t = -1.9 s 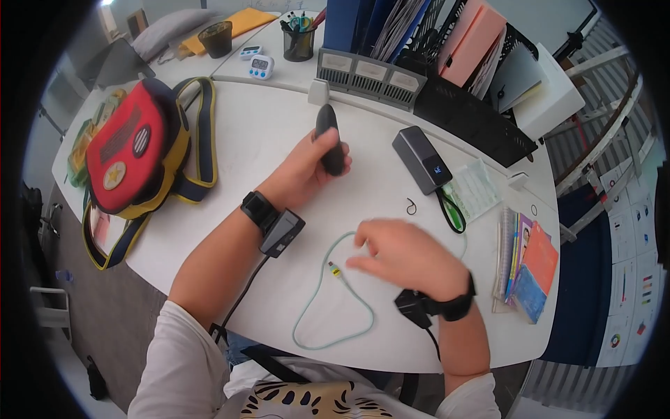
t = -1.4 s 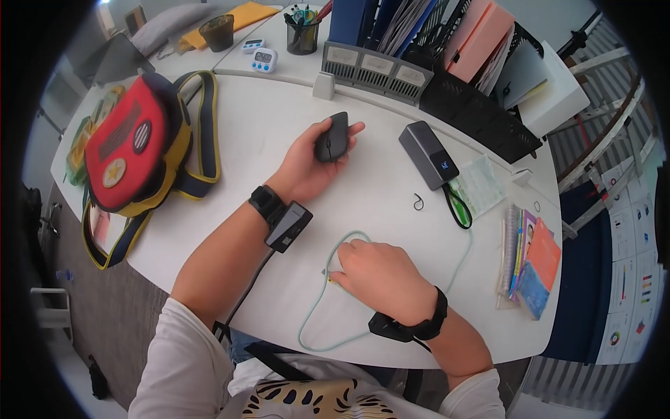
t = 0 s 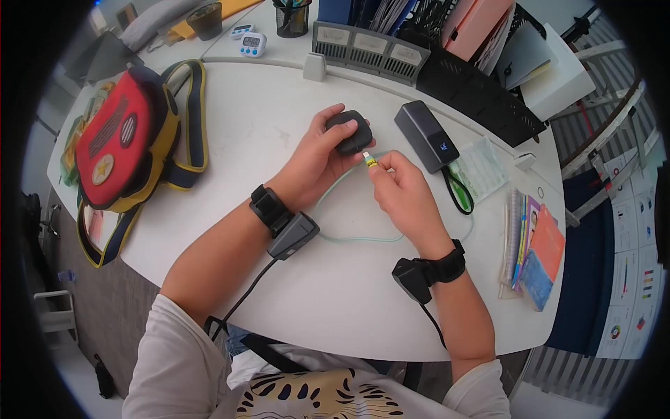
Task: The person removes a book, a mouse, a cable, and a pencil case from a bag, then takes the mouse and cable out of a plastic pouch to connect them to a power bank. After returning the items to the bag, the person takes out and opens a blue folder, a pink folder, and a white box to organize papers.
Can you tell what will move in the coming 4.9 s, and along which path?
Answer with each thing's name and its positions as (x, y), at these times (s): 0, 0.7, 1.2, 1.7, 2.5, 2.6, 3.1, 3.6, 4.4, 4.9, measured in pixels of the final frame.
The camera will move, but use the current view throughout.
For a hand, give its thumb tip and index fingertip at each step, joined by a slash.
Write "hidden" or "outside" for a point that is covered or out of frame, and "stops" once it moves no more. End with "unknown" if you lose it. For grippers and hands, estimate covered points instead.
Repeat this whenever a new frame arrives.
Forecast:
black wireless mouse: (349, 132) (349, 129) (344, 128) (345, 129) (336, 125) (339, 129) (339, 138) stops
mint green charging cable: (340, 215) (339, 219) (341, 222) (340, 221) (357, 213) (356, 210) (367, 211) stops
dark gray power bank: (426, 136) (426, 136) (426, 136) (426, 136) (426, 136) (426, 136) (426, 136) (428, 128) (419, 124) (415, 121)
left hand: (350, 121)/(348, 109) (358, 125)/(340, 106) (329, 110)/(332, 98) (334, 114)/(333, 100) (333, 112)/(326, 98) (339, 118)/(333, 103) (310, 108)/(295, 103) (308, 111)/(298, 105) (315, 113)/(302, 115) (315, 115)/(306, 115)
right hand: (370, 170)/(377, 180) (370, 169)/(375, 181) (364, 173)/(369, 185) (367, 172)/(371, 180) (374, 160)/(379, 167) (402, 149)/(405, 157) (454, 172)/(463, 173) (455, 156)/(460, 157) (436, 155)/(447, 156) (451, 151)/(456, 149)

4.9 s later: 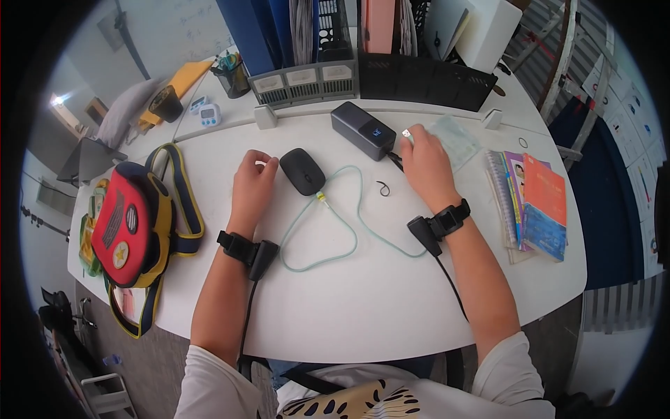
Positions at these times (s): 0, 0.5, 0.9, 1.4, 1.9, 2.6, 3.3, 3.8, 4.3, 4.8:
black wireless mouse: (303, 172) (311, 193) (313, 199) (311, 199) (312, 204) (296, 200) (281, 184) stops
mint green charging cable: (349, 227) (342, 266) (353, 254) (351, 253) (359, 263) (367, 263) (349, 242) (374, 253) (422, 142) (424, 246)
left hand: (274, 160)/(268, 162) (298, 212)/(319, 177) (304, 218)/(317, 185) (304, 217)/(323, 187) (302, 223)/(323, 192) (291, 222)/(310, 190) (281, 200)/(282, 167) (369, 244)/(369, 229) (271, 156)/(253, 169) (247, 222)/(261, 204)
right hand: (404, 143)/(410, 139) (338, 214)/(349, 205) (338, 212)/(348, 205) (338, 211)/(348, 206) (343, 214)/(347, 207) (346, 216)/(343, 208) (343, 184)/(348, 182) (396, 128)/(377, 169) (625, 131)/(618, 158) (645, 154)/(645, 183)

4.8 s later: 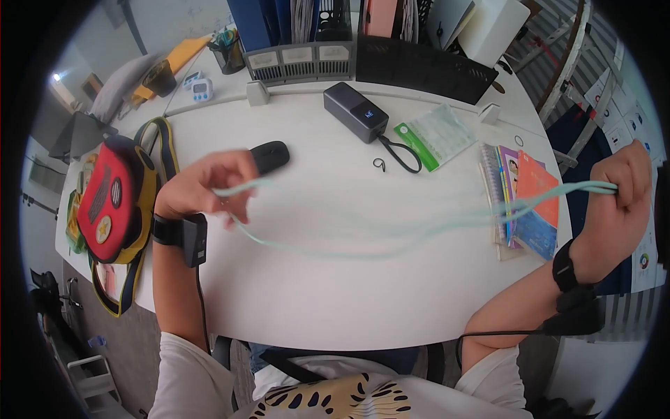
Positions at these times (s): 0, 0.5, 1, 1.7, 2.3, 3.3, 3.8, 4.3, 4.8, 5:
mint green charging cable: (408, 225) (444, 261) (414, 109) (293, 180) (255, 119) (290, 127) (259, 136) (292, 159) (277, 139) (244, 141)
left hand: (223, 193)/(241, 176) (470, 313)/(483, 238) (332, 98)/(324, 151) (266, 76)/(271, 95) (171, 73)/(201, 66) (323, 102)/(303, 137) (286, 119)/(271, 140) (327, 162)/(302, 172) (317, 109)/(332, 143) (218, 66)/(242, 118)
right hand: (647, 160)/(645, 189) (602, 144)/(601, 169) (594, 112)/(593, 116) (315, 179)/(292, 155) (298, 158)/(326, 180) (309, 159)/(310, 140) (300, 194)/(301, 171) (292, 225)/(296, 209) (298, 195)/(307, 164) (322, 185)/(332, 156)

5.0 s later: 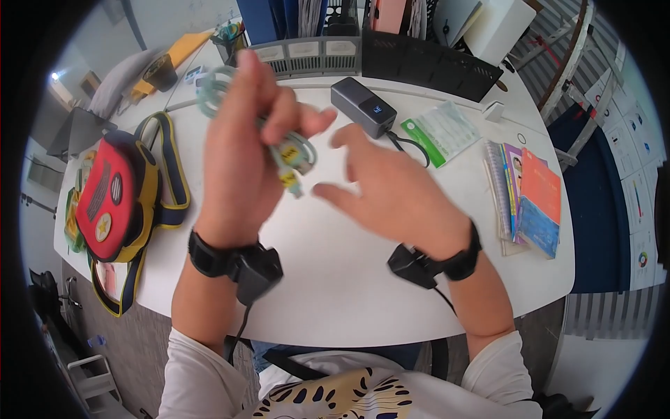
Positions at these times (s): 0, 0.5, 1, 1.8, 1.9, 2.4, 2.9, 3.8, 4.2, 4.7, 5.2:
mint green charging cable: (262, 131) (158, 134) (304, 129) (327, 164) (324, 155) (203, 150) (382, 200) (329, 122) (336, 117) (303, 104) (297, 114)
black twist tie: (383, 159) (379, 159) (353, 126) (310, 162) (303, 169) (321, 142) (381, 151) (365, 113) (360, 110) (308, 126) (312, 115)
left hand: (237, 52)/(261, 108) (268, 57)/(257, 124) (354, 131)/(349, 143) (363, 175)/(345, 188) (361, 184)/(346, 188) (285, 128)/(305, 109) (365, 190)/(394, 196) (355, 117)/(345, 118) (353, 119)/(342, 117) (296, 94)/(325, 105) (306, 94)/(333, 107)
right hand: (337, 179)/(346, 150) (389, 160)/(396, 157) (360, 140)/(367, 141) (351, 160)/(333, 151) (333, 178)/(313, 168) (367, 178)/(376, 178) (397, 138)/(396, 167) (367, 129)/(361, 115) (374, 118)/(377, 112) (323, 180)/(332, 174) (358, 121)/(361, 117)

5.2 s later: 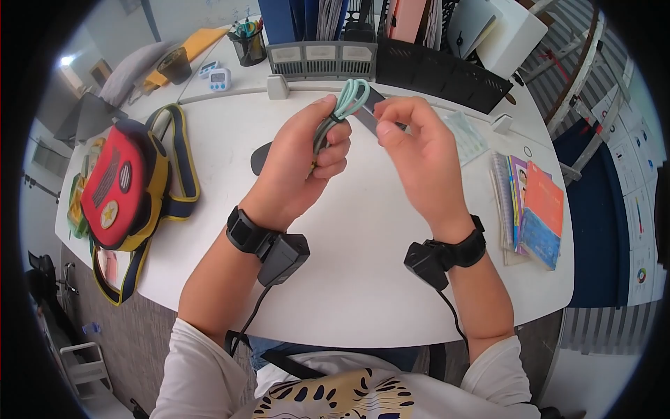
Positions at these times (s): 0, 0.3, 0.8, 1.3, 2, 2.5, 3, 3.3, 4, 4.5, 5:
mint green charging cable: (338, 115) (363, 149) (368, 151) (353, 179) (354, 192) (355, 199) (361, 203) (361, 203) (368, 171) (403, 167) (403, 167)
clear plastic pouch with green top: (464, 137) (464, 137) (464, 137) (464, 137) (454, 131) (465, 136) (454, 70) (320, 111) (267, 167) (272, 160) (270, 167)
black twist tie: (336, 117) (368, 150) (376, 154) (362, 179) (368, 195) (368, 194) (399, 166) stops
left hand: (328, 97)/(352, 112) (365, 127)/(378, 146) (382, 169)/(376, 165) (360, 159)/(366, 143) (366, 171)/(369, 161) (368, 170)/(368, 163) (354, 143)/(326, 96) (293, 163)/(302, 145) (283, 214)/(284, 212) (303, 208)/(294, 205) (315, 208)/(302, 205)
right hand: (377, 126)/(379, 123) (367, 132)/(367, 128) (376, 132)/(372, 127) (424, 137)/(439, 124) (456, 139)/(460, 130) (447, 151)/(449, 136) (450, 109)/(448, 89) (345, 174)/(340, 154) (359, 204)/(363, 187) (329, 197)/(338, 186) (329, 192)/(329, 182)

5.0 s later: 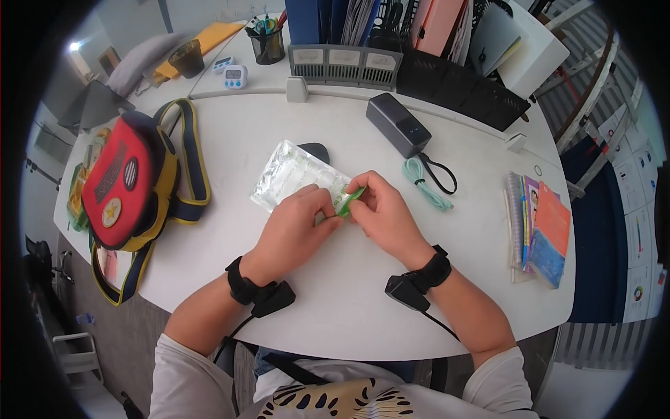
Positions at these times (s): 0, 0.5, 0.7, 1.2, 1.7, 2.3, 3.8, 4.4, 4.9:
black wireless mouse: (311, 155) (311, 155) (311, 155) (288, 161) (313, 215) (321, 209) (296, 190) (304, 193) (276, 161)
clear plastic pouch with green top: (304, 182) (299, 178) (289, 191) (270, 189) (272, 186) (266, 188) (289, 193) (312, 200) (293, 169)
left hand: (337, 222)/(323, 219) (327, 213)/(315, 211) (320, 226)/(312, 222) (303, 230)/(300, 213) (302, 213)/(299, 200) (304, 212)/(303, 199) (330, 225)/(337, 219) (352, 258)/(358, 251) (323, 204)/(317, 191)
right hand: (352, 206)/(351, 195) (349, 207)/(351, 182) (356, 192)/(355, 168) (313, 180)/(315, 146) (350, 241)/(351, 198) (351, 232)/(355, 194) (351, 232)/(350, 204) (357, 229)/(349, 198) (415, 197)/(427, 174)

